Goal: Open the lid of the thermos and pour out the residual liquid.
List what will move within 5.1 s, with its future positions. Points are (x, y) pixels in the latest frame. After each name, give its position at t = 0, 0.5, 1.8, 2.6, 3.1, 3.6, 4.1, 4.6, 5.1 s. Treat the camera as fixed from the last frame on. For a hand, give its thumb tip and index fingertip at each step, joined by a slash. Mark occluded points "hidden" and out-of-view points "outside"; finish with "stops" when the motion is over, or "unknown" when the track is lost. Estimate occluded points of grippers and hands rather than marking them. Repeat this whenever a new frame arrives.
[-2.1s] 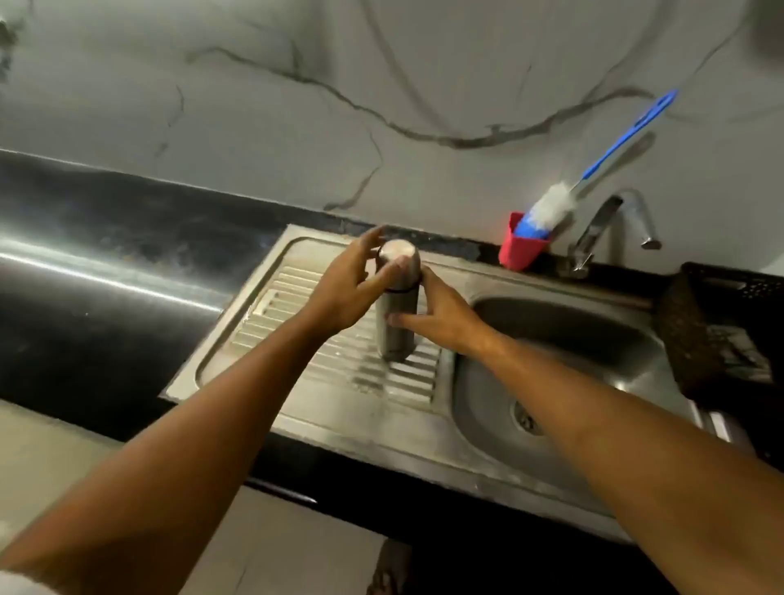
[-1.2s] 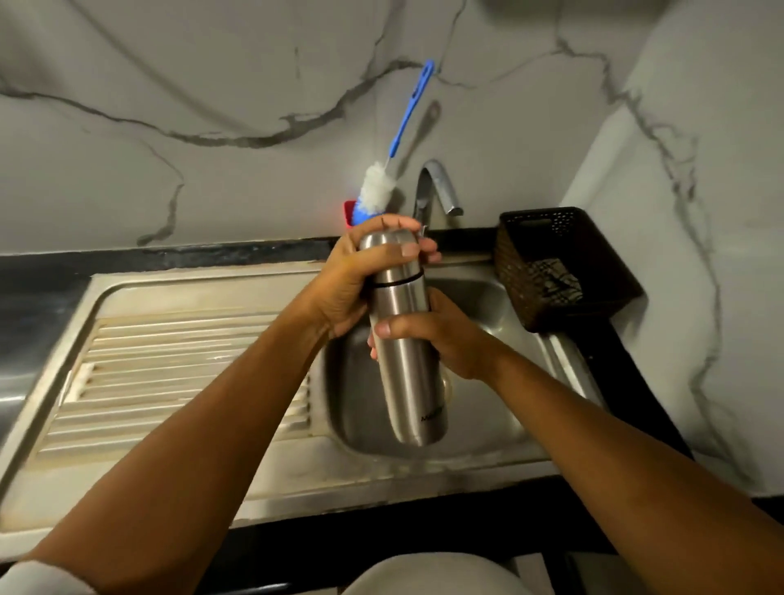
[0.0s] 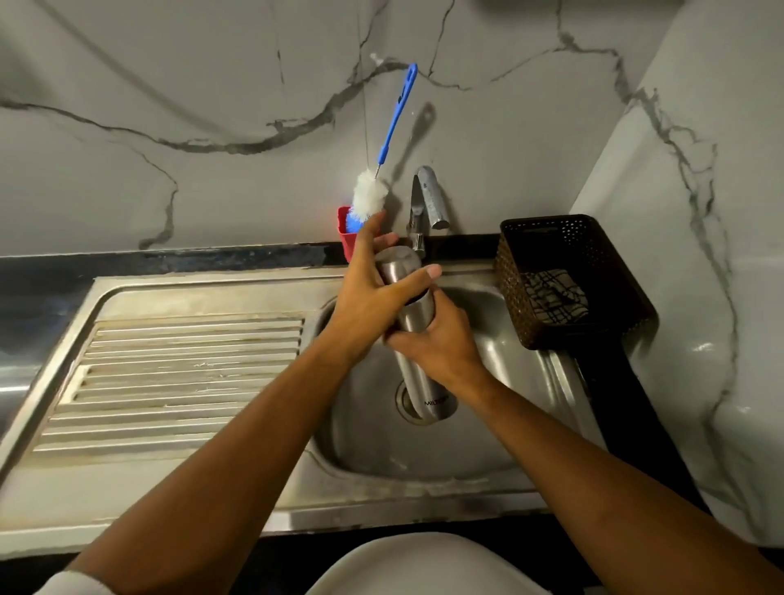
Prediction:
stainless steel thermos body: (423, 356) (388, 373) (340, 384) (407, 396) (378, 410) (386, 385) (355, 376) (338, 366) (348, 363)
steel thermos cup lid: (401, 270) (363, 285) hidden (252, 425) stops
black thermos stopper: hidden hidden (309, 312) (366, 311) (351, 310) (335, 304) (291, 300) (243, 353) (242, 365)
left hand: (434, 269)/(387, 212) (385, 303)/(369, 239) (289, 376)/(274, 349) (414, 292)/(392, 294) (397, 321)/(403, 277) (375, 299)/(347, 263) (332, 304)/(328, 279) (272, 369)/(255, 344) (287, 343)/(264, 323)
right hand: (379, 334)/(398, 287) (347, 340)/(371, 302) (301, 370)/(324, 338) (360, 369)/(388, 328) (343, 377)/(345, 344) (338, 360)/(359, 324) (306, 356)/(333, 321) (297, 360)/(326, 333) (307, 351)/(340, 325)

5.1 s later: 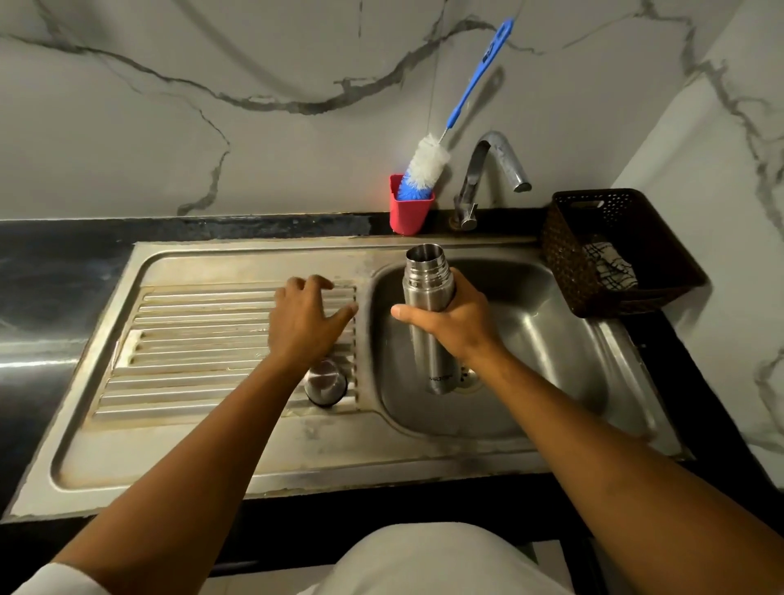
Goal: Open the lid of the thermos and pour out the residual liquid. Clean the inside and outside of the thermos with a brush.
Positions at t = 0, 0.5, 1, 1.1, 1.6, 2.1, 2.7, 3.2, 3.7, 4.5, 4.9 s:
stainless steel thermos body: (434, 321) (437, 365) (443, 370) (444, 368) (450, 343) (427, 227) (418, 228) stops
blue and white bottle brush: (450, 124) (450, 124) (450, 124) (450, 124) (450, 124) (450, 124) (452, 102) (450, 101) (460, 98) (584, 110) (619, 197)
left hand: (359, 306)/(331, 286) (458, 341)/(451, 331) (473, 339)/(464, 335) (476, 333)/(466, 331) (475, 332)/(467, 313) (456, 220)/(429, 190) (447, 206)/(419, 192) (449, 207)/(422, 193) (446, 205)/(418, 191) (448, 204)/(429, 193) (461, 212)/(433, 183)
right hand: (397, 308)/(420, 286) (455, 303)/(466, 323) (475, 313)/(464, 337) (478, 308)/(466, 333) (467, 280)/(470, 304) (417, 176)/(423, 167) (458, 86)/(457, 88) (450, 96)/(444, 92) (462, 84)/(458, 79) (588, 105)/(582, 102) (634, 197)/(624, 192)

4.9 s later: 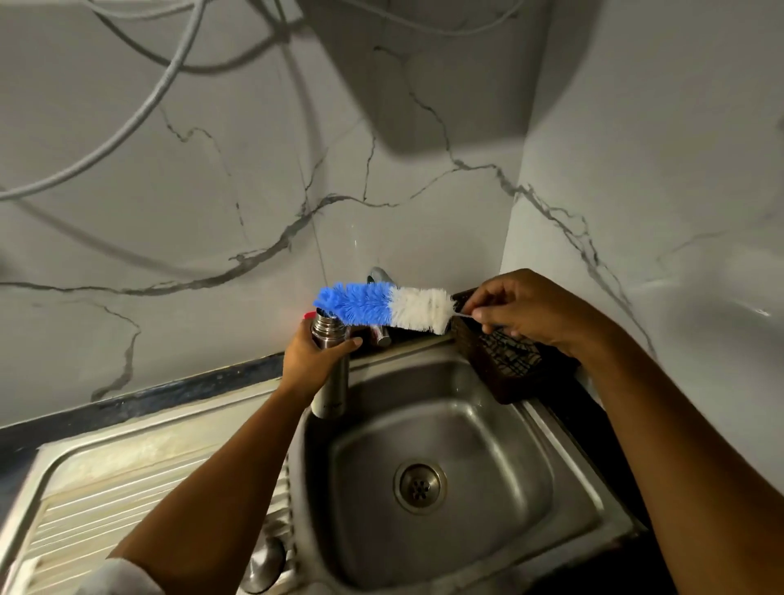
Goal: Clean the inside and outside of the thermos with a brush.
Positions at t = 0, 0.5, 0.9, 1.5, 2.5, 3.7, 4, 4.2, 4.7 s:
stainless steel thermos body: (328, 367) (318, 374) (357, 393) (373, 411) (421, 424) (398, 424) (401, 432) (387, 434) (404, 423)
blue and white bottle brush: (468, 315) (505, 318) (422, 390) (414, 429) (491, 447) (442, 452) (438, 454) (446, 457) (450, 444)
left hand: (360, 344)/(331, 322) (376, 383)/(354, 336) (411, 414)/(395, 362) (364, 429)/(357, 415) (433, 400)/(413, 416) (406, 404)/(399, 424) (409, 410)/(401, 430) (398, 408)/(382, 431) (414, 404)/(387, 420)
right hand: (477, 315)/(467, 314) (499, 316)/(485, 323) (434, 387)/(433, 384) (430, 431)/(416, 429) (504, 451)/(490, 450) (447, 456)/(439, 465) (442, 458)/(430, 466) (454, 460)/(442, 476) (468, 448)/(454, 438)

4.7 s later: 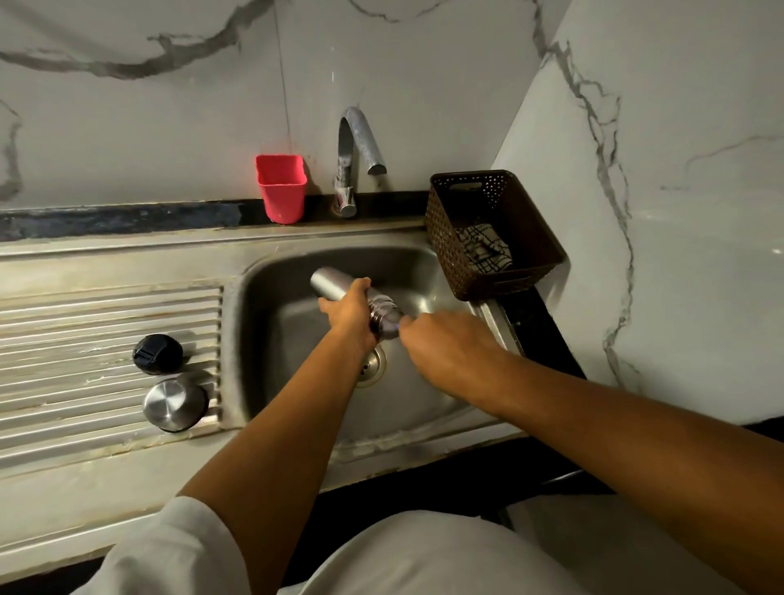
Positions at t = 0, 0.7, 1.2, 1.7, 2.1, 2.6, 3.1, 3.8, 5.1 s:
stainless steel thermos body: (355, 301) (364, 315) (363, 314) (343, 307) (350, 310) (348, 312) (345, 311) (345, 311) (339, 309)
blue and white bottle brush: (399, 325) (405, 337) (400, 338) (398, 328) (396, 336) (402, 343) (396, 344) (403, 337) (403, 325)
left hand: (369, 282)/(338, 295) (373, 294)/(345, 310) (373, 288)/(367, 310) (355, 283)/(316, 309) (362, 291)/(315, 316) (361, 294)/(313, 316) (359, 294)/(311, 320) (360, 295)/(311, 317) (356, 288)/(303, 318)
right hand: (418, 331)/(406, 320) (415, 343)/(418, 354) (408, 353)/(400, 359) (429, 340)/(426, 338) (415, 344)/(404, 361) (422, 339)/(413, 364) (415, 349)/(407, 371) (425, 345)/(425, 354) (434, 330)/(425, 320)

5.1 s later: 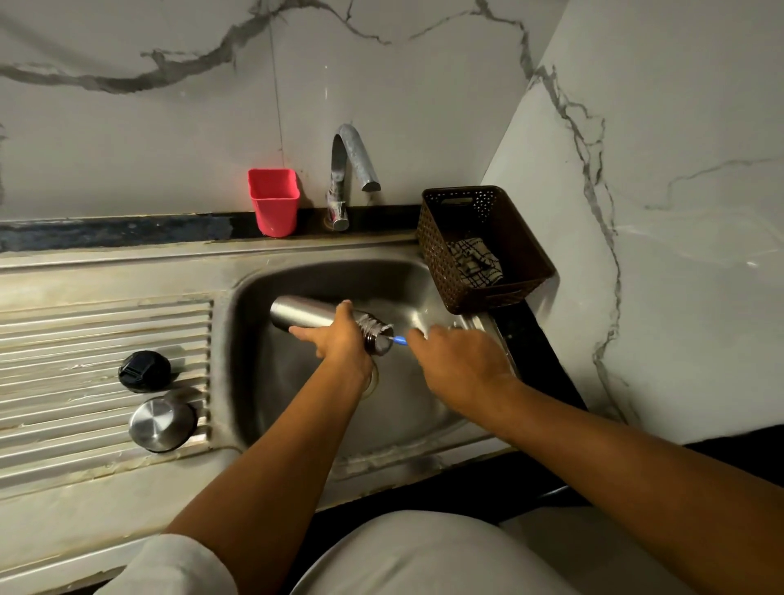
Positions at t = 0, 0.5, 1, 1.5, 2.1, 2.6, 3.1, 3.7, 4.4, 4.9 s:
stainless steel thermos body: (332, 324) (336, 333) (340, 321) (341, 330) (337, 327) (351, 318) (332, 328) (340, 323) (345, 313) (328, 324)
blue and white bottle brush: (397, 340) (403, 342) (388, 351) (387, 352) (400, 348) (390, 343) (394, 358) (384, 346) (388, 343) (394, 360)
left hand: (349, 303)/(295, 332) (349, 312)/(303, 342) (349, 301)/(318, 322) (358, 307)/(325, 324) (349, 305)/(323, 322) (354, 296)/(363, 318) (348, 306)/(328, 326) (350, 308)/(318, 322) (358, 292)/(342, 313) (342, 297)/(321, 324)
right hand: (428, 345)/(419, 335) (438, 350)/(429, 338) (406, 358)/(392, 363) (408, 360)/(381, 339) (413, 342)/(400, 342) (404, 349)/(389, 342) (406, 356)/(393, 356) (403, 355)/(379, 338) (406, 349)/(389, 341) (414, 365)/(394, 362)

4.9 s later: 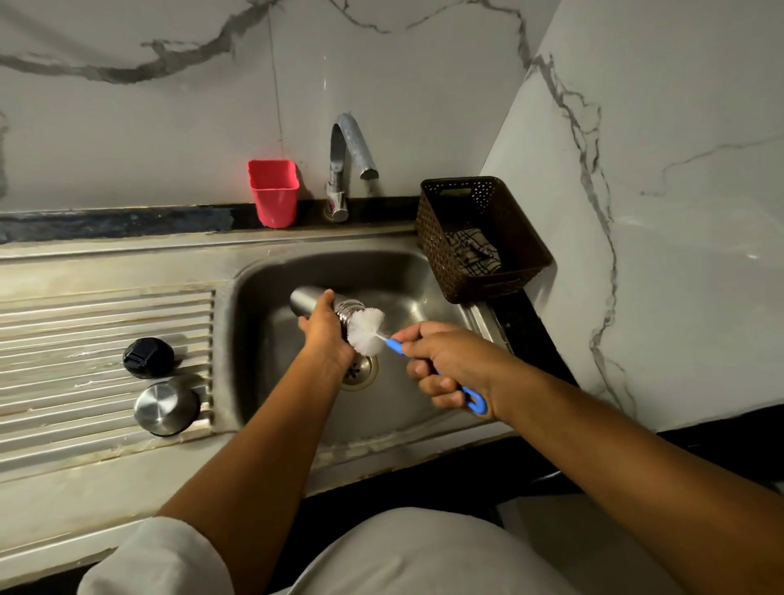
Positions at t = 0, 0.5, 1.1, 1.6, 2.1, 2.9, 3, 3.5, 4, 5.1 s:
stainless steel thermos body: (328, 313) (348, 326) (341, 318) (351, 339) (361, 331) (367, 329) (348, 326) (358, 328) (331, 331) (370, 306)
blue and white bottle brush: (392, 343) (387, 348) (374, 345) (391, 361) (392, 352) (413, 350) (421, 355) (434, 351) (468, 355) (441, 306)
left hand: (342, 285)/(321, 313) (354, 307)/(319, 326) (348, 292)/(361, 311) (378, 322)/(328, 338) (384, 316)/(347, 324) (391, 310)/(362, 323) (374, 309)/(347, 323) (383, 309)/(351, 325) (355, 317)/(324, 327) (373, 291)/(386, 296)
right hand: (412, 348)/(393, 346) (410, 356)/(381, 338) (388, 348)/(374, 343) (424, 369)/(397, 349) (418, 360)/(392, 341) (423, 353)/(405, 347) (434, 356)/(419, 356) (462, 360)/(436, 344) (483, 351)/(464, 352) (458, 313)/(436, 307)

